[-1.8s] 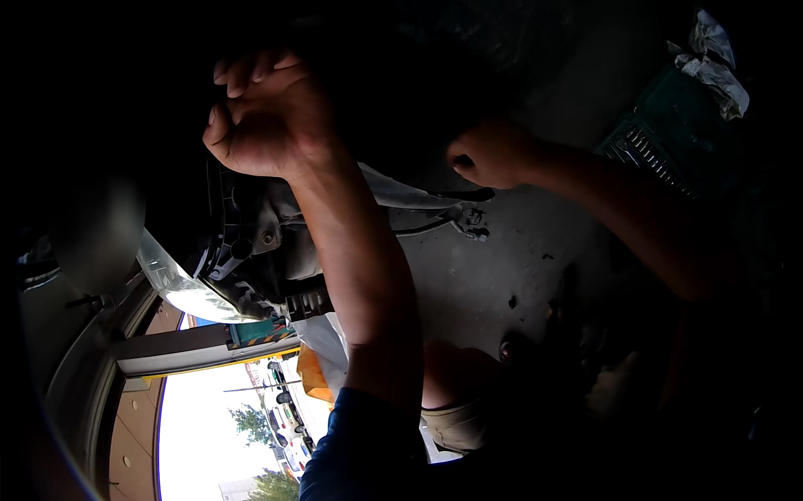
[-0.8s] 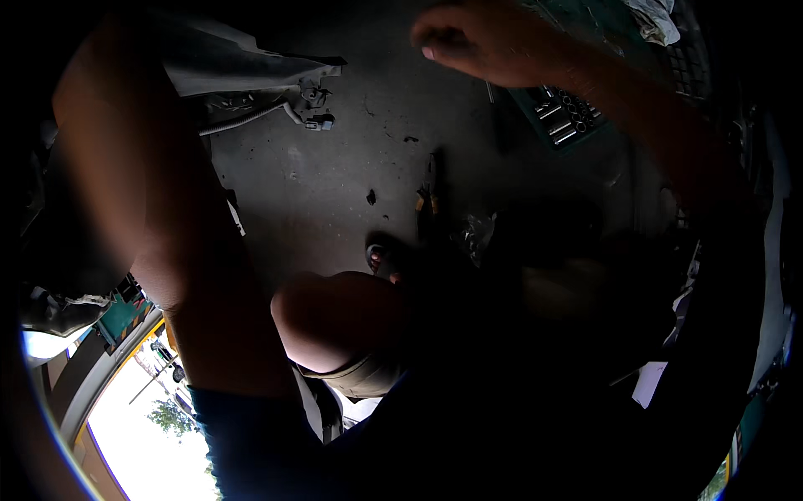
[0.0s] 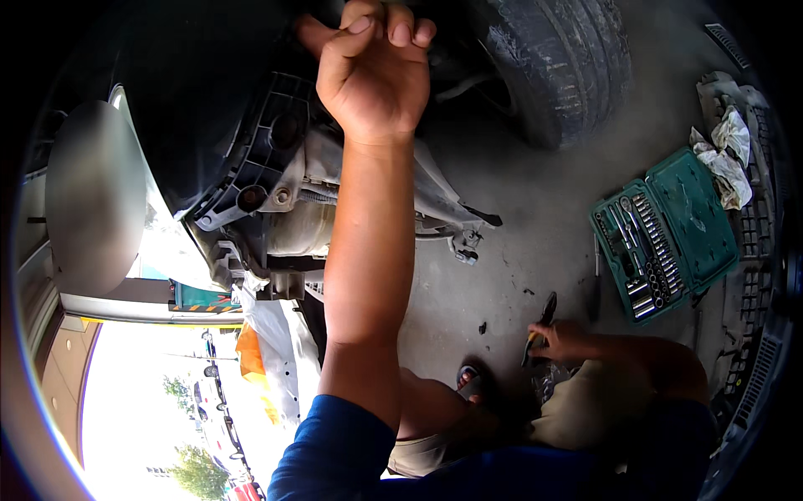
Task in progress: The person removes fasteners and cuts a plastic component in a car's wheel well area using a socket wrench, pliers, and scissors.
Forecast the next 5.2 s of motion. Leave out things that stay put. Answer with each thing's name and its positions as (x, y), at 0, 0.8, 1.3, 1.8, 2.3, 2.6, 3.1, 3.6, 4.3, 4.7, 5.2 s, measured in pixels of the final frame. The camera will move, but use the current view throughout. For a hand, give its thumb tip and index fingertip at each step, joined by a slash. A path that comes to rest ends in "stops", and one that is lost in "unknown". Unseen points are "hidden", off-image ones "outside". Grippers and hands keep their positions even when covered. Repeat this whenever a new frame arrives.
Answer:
yellow and green handled pliers: (536, 341) (490, 143) (406, 86) (377, 57) (394, 42) (388, 43) (384, 43) (383, 52) (420, 59) (398, 66) (389, 71)
left hand: (351, 30)/(333, 29) (520, 203)/(491, 138) (387, 115)/(414, 132) (391, 64)/(387, 88) (390, 52)/(393, 67) (387, 54)/(395, 59) (386, 55)/(392, 61) (399, 63)/(395, 77) (410, 108)/(376, 88) (329, 82)/(354, 36) (330, 64)/(372, 38)
right hand: (531, 355)/(532, 332) (497, 191)/(484, 124) (465, 105)/(449, 57) (445, 49)/(398, 20) (451, 138)/(460, 15) (430, 132)/(436, 11) (423, 124)/(422, 11) (420, 110)/(417, 34) (453, 142)/(457, 80) (449, 156)/(417, 127) (436, 150)/(402, 108)

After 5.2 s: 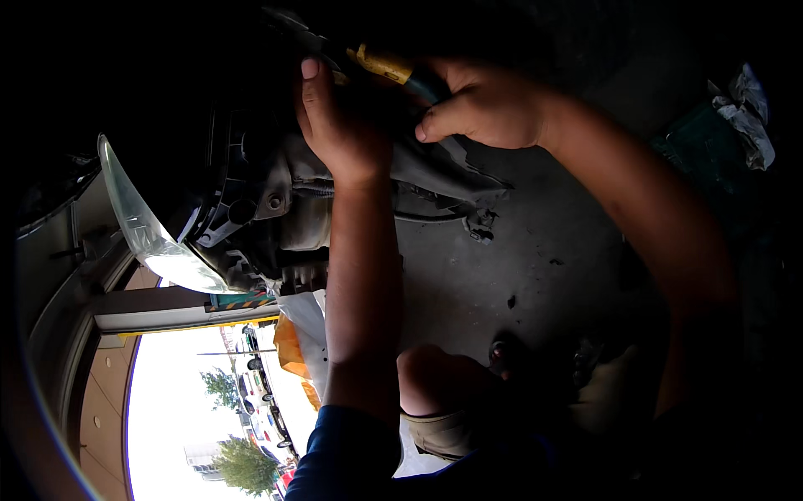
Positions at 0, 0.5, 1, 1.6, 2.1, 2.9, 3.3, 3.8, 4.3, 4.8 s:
yellow and green handled pliers: (358, 61) (387, 42) (369, 41) (345, 43) (329, 58) (326, 62) (328, 62) (341, 64) (331, 58) (342, 76)
left hand: (292, 69)/(334, 31) (425, 124)/(341, 79) (414, 138)/(368, 71) (388, 145)/(348, 111) (392, 151)/(372, 92) (394, 156)/(375, 92) (392, 153)/(369, 93) (394, 138)/(376, 85) (401, 158)/(363, 93) (393, 154)/(365, 97)
right hand: (421, 133)/(383, 94) (455, 118)/(396, 58) (423, 99)/(394, 26) (373, 79)/(349, 31) (350, 97)/(342, 55) (356, 102)/(347, 75) (351, 97)/(349, 81) (399, 123)/(366, 68) (388, 88)/(365, 66) (398, 107)/(369, 73)

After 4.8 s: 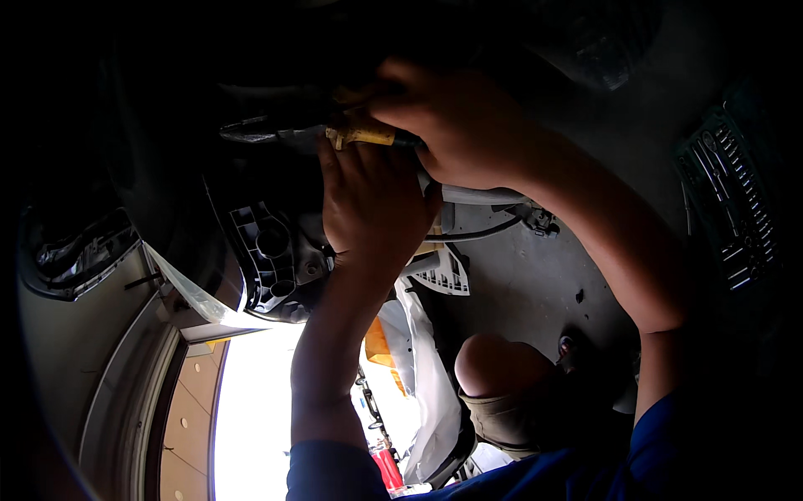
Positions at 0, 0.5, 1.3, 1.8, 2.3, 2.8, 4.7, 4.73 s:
yellow and green handled pliers: (341, 125) (319, 105) (312, 112) (312, 109) (318, 120) (317, 117) (604, 193) (608, 196)
left hand: (427, 179)/(379, 130) (442, 173)/(382, 112) (438, 172)/(381, 106) (447, 167)/(379, 111) (418, 180)/(384, 134) (422, 177)/(381, 137) (388, 193)/(346, 165) (398, 203)/(361, 177)
right hand: (412, 139)/(368, 113) (389, 120)/(347, 80) (422, 148)/(368, 94) (349, 132)/(336, 72) (337, 149)/(337, 108) (343, 143)/(333, 110) (602, 207)/(609, 200) (605, 211)/(611, 204)

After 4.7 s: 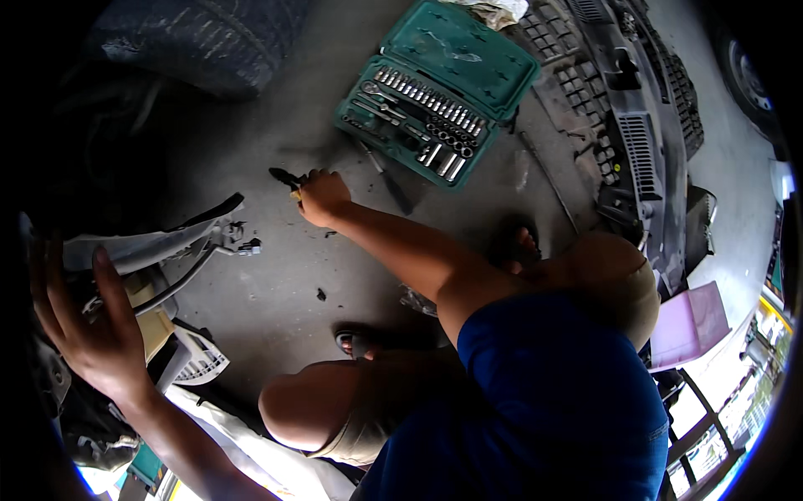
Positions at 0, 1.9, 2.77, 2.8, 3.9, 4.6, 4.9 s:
yellow and green handled pliers: (297, 187) (336, 192) stops
left hand: (90, 250)/(59, 231) outside unknown
right hand: (302, 203)/(307, 195) outside outside outside outside unknown

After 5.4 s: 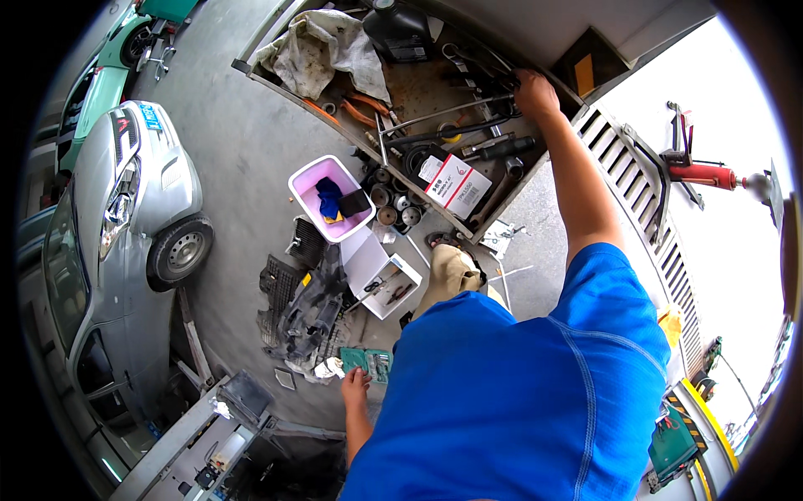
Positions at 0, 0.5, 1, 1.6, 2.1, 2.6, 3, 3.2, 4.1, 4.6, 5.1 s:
black-handled scissors: (504, 75) (489, 86) (455, 207) (354, 423) (342, 460) (378, 432) (393, 447) (389, 450) (373, 443) (377, 445) (391, 452)
left hand: (358, 369)/(360, 366) (378, 373)/(379, 370) (406, 389)/(408, 386) (476, 442)/(479, 437) (425, 430)/(426, 425) (384, 440)/(387, 453) (386, 443)/(386, 456) (385, 441)/(385, 453) (380, 449)/(383, 458) (387, 456)/(383, 460) (386, 454)/(380, 455)
right hand: (520, 88)/(514, 71) (528, 106)/(513, 77) (483, 125)/(474, 109) (364, 361)/(358, 355) (359, 420)/(354, 418) (373, 432)/(372, 442) (378, 440)/(377, 449) (375, 440)/(374, 447) (376, 451)/(376, 455) (374, 453)/(374, 453) (377, 448)/(378, 448)

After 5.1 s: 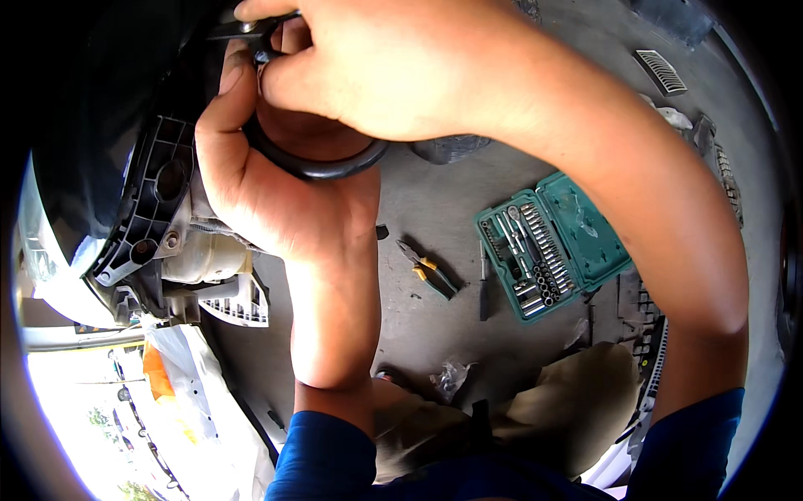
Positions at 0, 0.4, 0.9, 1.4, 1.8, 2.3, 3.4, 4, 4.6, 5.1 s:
black-handled scissors: (281, 75) (279, 66) (237, 18) (393, 68) (476, 117) (485, 91) (431, 91) (466, 124) (484, 110) (488, 115)
small beige plastic fastener clip: hidden hidden hidden hidden (376, 97) (381, 100) (386, 117) (363, 105) (389, 121) (411, 131)
left hand: (216, 95)/(247, 27) (191, 104)/(235, 26) (175, 66)/outside (257, 30)/outside (337, 96)/(369, 96) (335, 97)/(379, 98) (373, 131)/(393, 107) (339, 118)/(375, 90) (387, 147)/(384, 115) (422, 153)/(405, 118)
right hand: (302, 64)/(317, 62) (358, 135)/(330, 95) (442, 309)/(413, 256) (407, 52)/(386, 18) (509, 147)/(436, 94) (470, 130)/(470, 63) (394, 130)/(400, 58) (432, 156)/(424, 112) (415, 137)/(434, 66) (425, 142)/(443, 73)

